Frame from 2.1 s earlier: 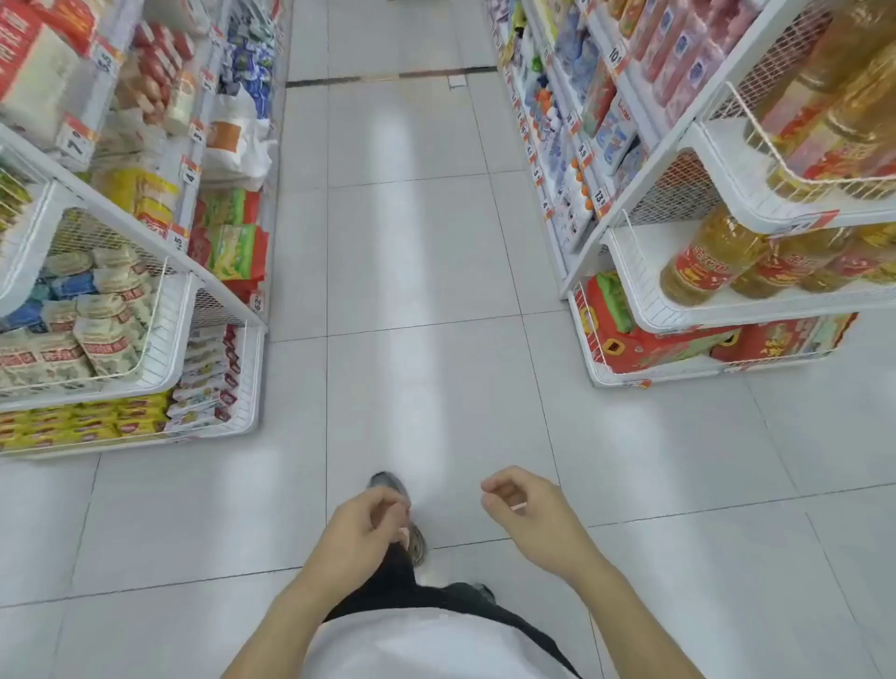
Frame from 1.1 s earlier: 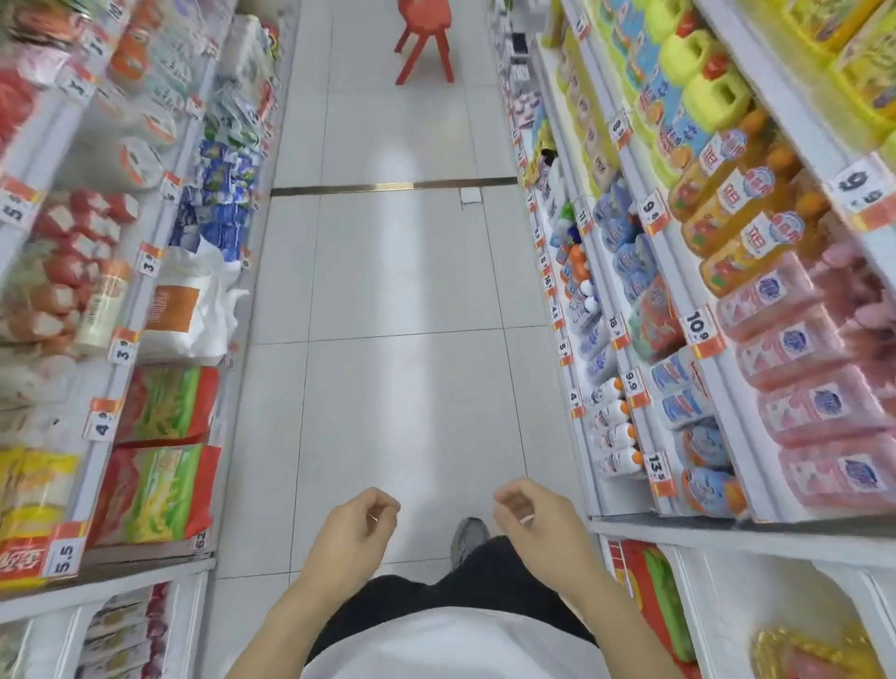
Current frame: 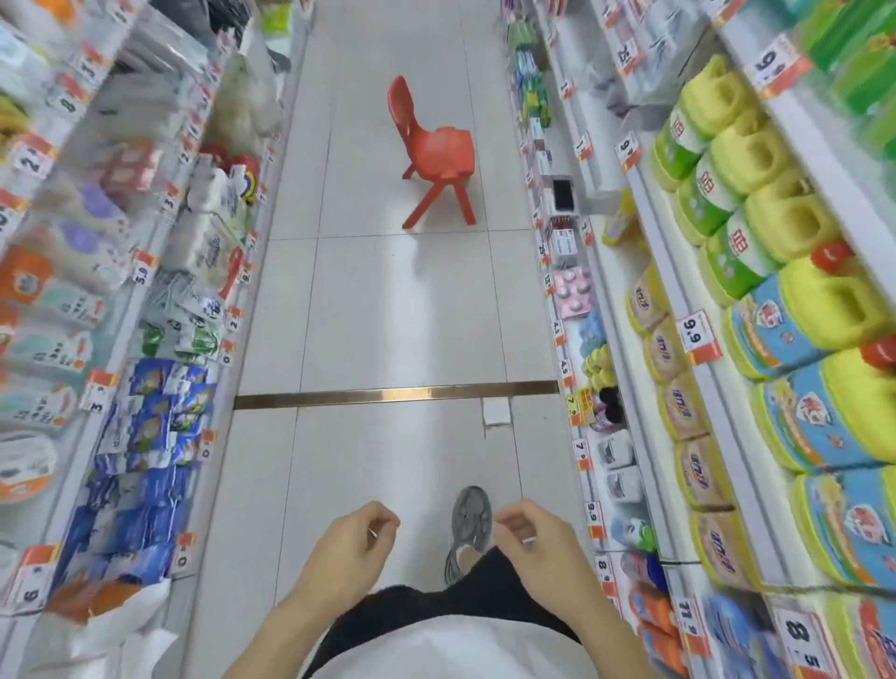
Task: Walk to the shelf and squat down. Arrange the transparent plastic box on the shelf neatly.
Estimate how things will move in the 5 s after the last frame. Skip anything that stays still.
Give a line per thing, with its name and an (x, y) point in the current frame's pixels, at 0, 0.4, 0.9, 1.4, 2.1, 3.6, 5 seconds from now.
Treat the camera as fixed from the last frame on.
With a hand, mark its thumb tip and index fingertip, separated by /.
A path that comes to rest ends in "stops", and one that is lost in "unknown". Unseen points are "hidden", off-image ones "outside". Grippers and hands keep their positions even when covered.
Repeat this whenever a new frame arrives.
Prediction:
red and blue floss box: hidden hidden hidden hidden hidden (585, 62) (605, 90)
pink and yellow swab box: hidden hidden hidden hidden hidden (582, 52) (578, 78)
left hand: (392, 525)/(401, 531) (396, 255)/(400, 261) (415, 76)/(419, 78) outside outside (565, 64)/(580, 66) (574, 69)/(591, 67)
right hand: (497, 529)/(492, 526) (457, 233)/(453, 228) (469, 79)/(469, 81) outside outside (565, 60)/(593, 48) (605, 84)/(616, 94)

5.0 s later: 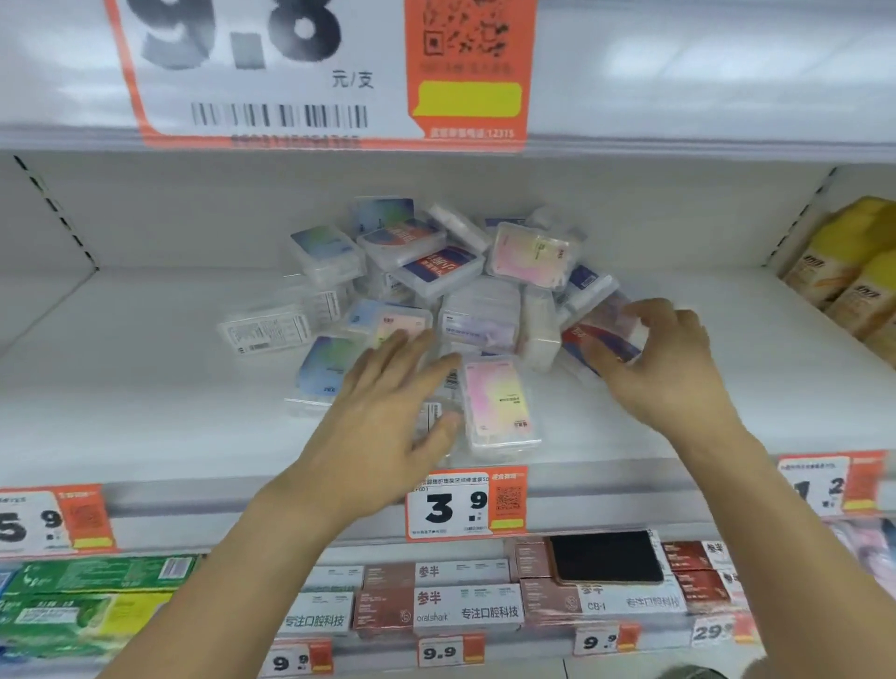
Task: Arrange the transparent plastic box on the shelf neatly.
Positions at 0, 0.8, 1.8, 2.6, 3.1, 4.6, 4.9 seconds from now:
red and blue floss box: (609, 336) (612, 348) (634, 325) (837, 415) (886, 411) stops
red and blue floss box: (440, 269) (449, 266) (481, 346) (758, 349) stops
red and blue floss box: hidden hidden (395, 256) (395, 256) (395, 256) (371, 261) (371, 289)
red and blue floss box: (402, 241) (402, 241) (402, 241) (402, 241) (402, 241) (461, 285) (487, 271)
left hand: (453, 415)/(459, 355) (440, 293)/(436, 264) (465, 318)/(447, 296) (697, 440)/(685, 439) (502, 285)/(496, 255) (369, 268)/(353, 262) (338, 280)/(361, 277)
right hand: (585, 332)/(618, 314) (597, 386)/(619, 299) (656, 322)/(624, 311) outside/(871, 362) (622, 316)/(623, 288) (457, 306)/(464, 288) (486, 306)/(501, 263)

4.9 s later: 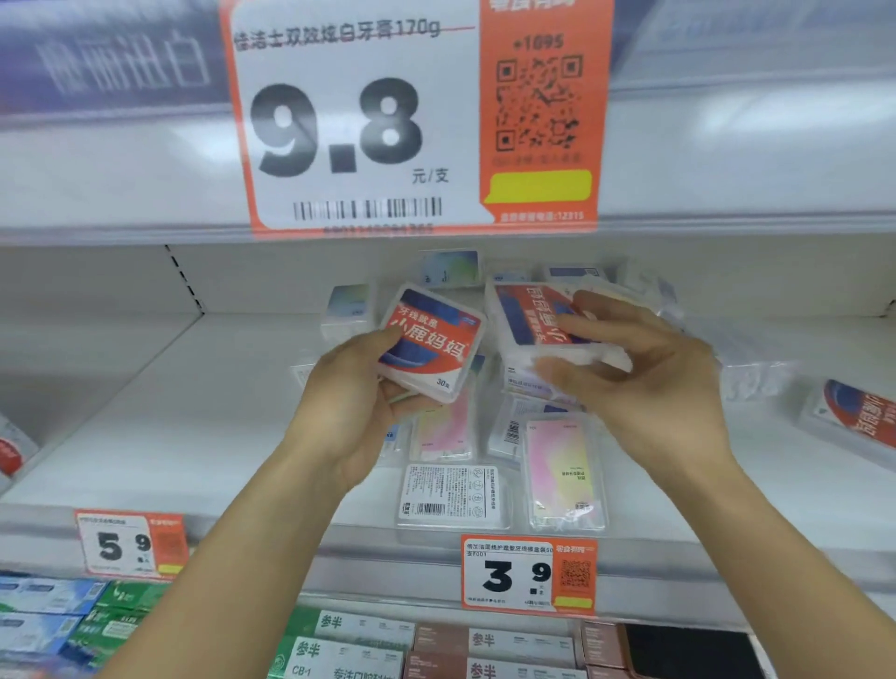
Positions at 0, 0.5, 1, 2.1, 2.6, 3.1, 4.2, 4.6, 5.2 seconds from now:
red and blue floss box: (430, 340) (626, 400) (851, 418) outside stops
red and blue floss box: (546, 322) (776, 372) outside outside outside outside hidden hidden hidden
clear multipack of plastic boxes: (749, 361) (749, 361) (749, 361) (728, 349) (701, 350) (681, 328) (243, 440) (205, 448) (148, 460)
clear multipack of plastic boxes: (532, 375) (532, 375) (532, 375) (547, 350) (540, 361) (494, 298) (158, 436) (65, 447) (65, 447)
left hand: (399, 332)/(420, 329) (611, 343)/(622, 388) outside/(845, 412) (590, 355)/(564, 329) (580, 395)/(568, 318) (553, 340)/(487, 278) (65, 484)/(112, 419) (135, 419)/(136, 382) (383, 395)/(359, 352)
right hand: (544, 361)/(561, 318) (847, 367)/(869, 348) outside (703, 367)/(734, 328) (761, 293)/(709, 310) (734, 323)/(713, 308) (196, 481)/(189, 411) (240, 455)/(215, 392) (496, 470)/(498, 370)

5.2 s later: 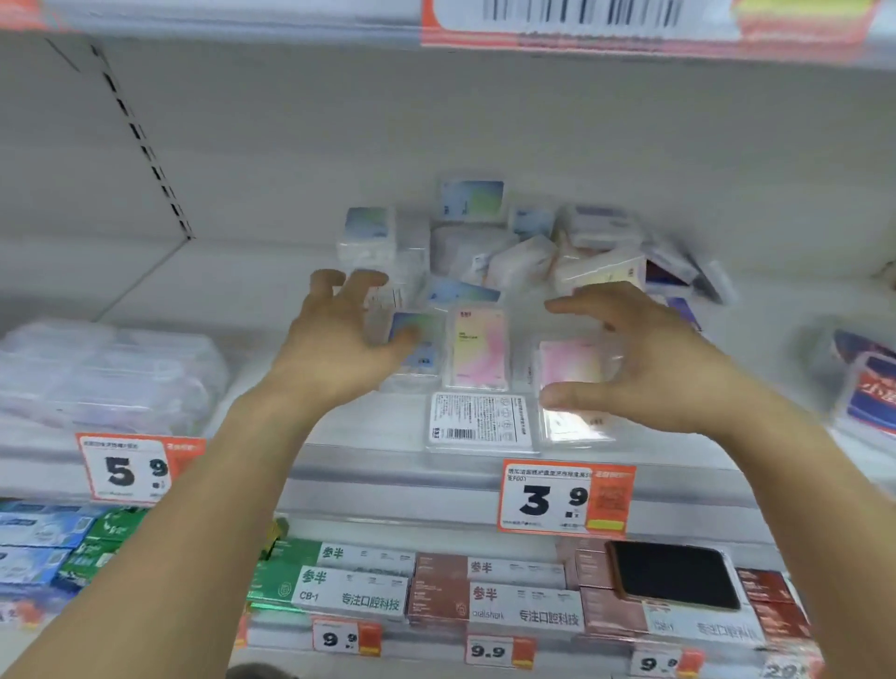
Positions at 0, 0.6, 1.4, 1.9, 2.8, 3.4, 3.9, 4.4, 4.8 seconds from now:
clear multipack of plastic boxes: (469, 252) (469, 252) (469, 252) (471, 250) (462, 259) (515, 251) (394, 265) (205, 225) (195, 232)
clear multipack of plastic boxes: (412, 245) (412, 245) (412, 245) (412, 245) (412, 245) hidden hidden (416, 226) (443, 229)
pink and yellow swab box: (571, 385) (568, 374) (569, 352) stops
clear swab box with barcode label: hidden (380, 294) (392, 274) (381, 282) (372, 308) stops
blue and green swab box: (368, 235) (368, 235) (368, 235) (368, 235) (333, 255) (373, 261) (372, 257) stops
blue and green swab box: (470, 199) (470, 199) (470, 199) (467, 202) (434, 213) (434, 247) hidden hidden hidden
left hand: (414, 323)/(385, 278) (359, 322)/(361, 290) (406, 272)/(372, 218) (384, 278)/(364, 225) (360, 273)/(345, 239) (382, 273)/(380, 248) (391, 316)/(360, 194) (205, 242)/(110, 172) (201, 255)/(101, 189)
right hand: (541, 397)/(541, 300) (553, 371)/(554, 315) (536, 262)/(540, 219) (479, 274)/(480, 174) (456, 284)/(435, 199) (501, 255)/(488, 200) (397, 295)/(393, 189) (415, 279)/(418, 205) (422, 253)/(450, 205)

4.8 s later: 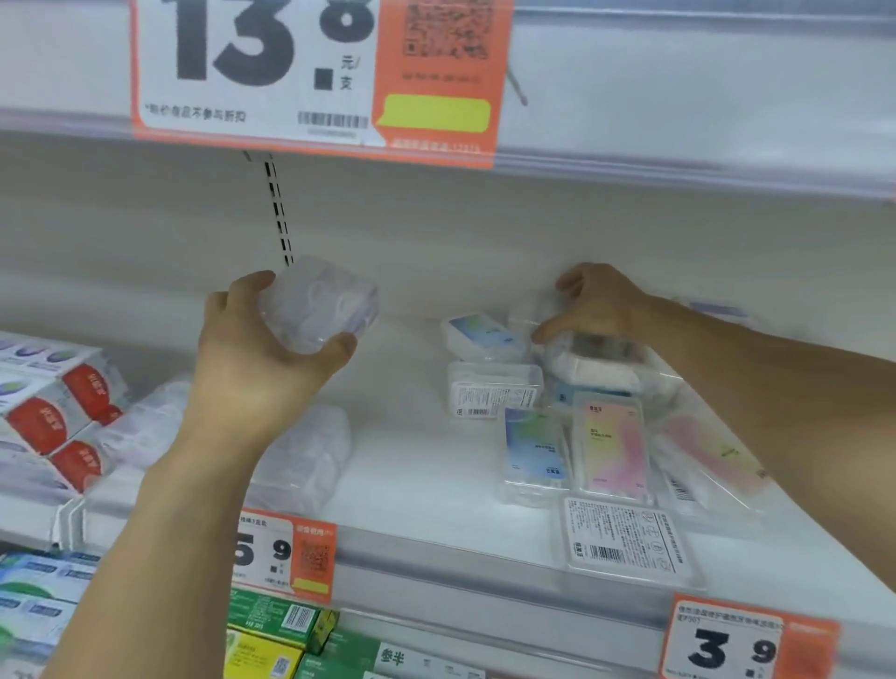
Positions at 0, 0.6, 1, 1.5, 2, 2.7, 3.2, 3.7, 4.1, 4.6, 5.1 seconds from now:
clear multipack of plastic boxes: (319, 304) (301, 342) (290, 364) (257, 360) (257, 360) hidden hidden hidden hidden hidden hidden
clear multipack of plastic boxes: (543, 314) (392, 317) (355, 381) (327, 390) stops
red and blue floss box: hidden (721, 323) (721, 323) (721, 323) (721, 323) (754, 329) (723, 403) (718, 391) (720, 390) (775, 400) outside
red and blue floss box: hidden hidden hidden hidden hidden hidden (835, 366) (784, 366) (789, 367) outside outside
left hand: (350, 333)/(271, 266) (305, 364)/(268, 320) (274, 367)/(281, 341) (481, 361)/(489, 350) (703, 456)/(662, 405) (625, 403)/(648, 370) (744, 406)/(729, 394) (747, 385)/(726, 375) (751, 384)/(731, 374) (808, 409)/(786, 387) outside
right hand: (533, 338)/(556, 292) (363, 307)/(416, 268) (315, 382)/(321, 356) (621, 372)/(617, 340) (709, 379)/(705, 339) (803, 319)/(789, 325) (844, 353)/(817, 366) (811, 362)/(792, 352) (815, 383)/(808, 377) outside outside

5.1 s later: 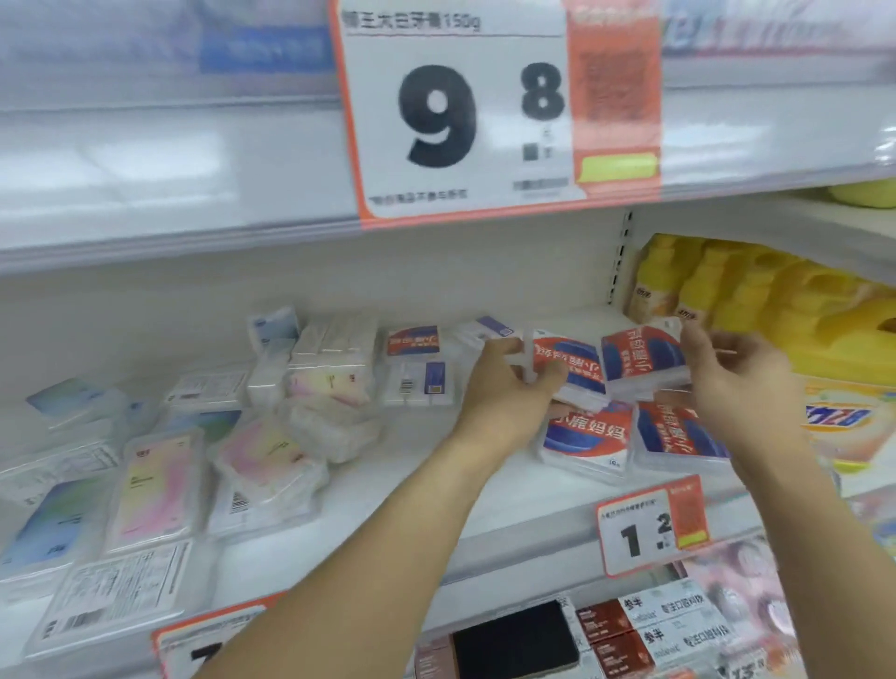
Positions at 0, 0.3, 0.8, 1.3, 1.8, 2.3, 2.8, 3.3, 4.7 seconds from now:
red and blue floss box: (570, 368) (623, 398) (600, 412) stops
red and blue floss box: (645, 356) (670, 360) hidden hidden hidden hidden hidden hidden (685, 398)
red and blue floss box: (419, 382) (419, 382) (433, 384) (385, 351) (458, 361) (595, 330) (582, 381) stops
red and blue floss box: (484, 333) (484, 333) (484, 333) (479, 326) (572, 340) (655, 364) hidden hidden hidden
red and blue floss box: (413, 342) (413, 342) (413, 342) (413, 342) (413, 342) (413, 342) (413, 342) (410, 339) (495, 359)
left hand: (567, 357)/(536, 343) (604, 379)/(566, 362) (437, 403)/(442, 382) (339, 316)/(366, 329) (411, 321)/(433, 330) (576, 317)/(558, 319) (508, 352)/(495, 349) (339, 449)/(343, 392) (280, 478)/(264, 403)
right hand: (676, 320)/(686, 340) (686, 362)/(715, 344) (486, 315)/(494, 295) (461, 334)/(474, 317) (601, 271)/(591, 346) (669, 337)/(684, 353) (580, 313)/(580, 303) (374, 374)/(396, 327) (314, 481)/(322, 407)

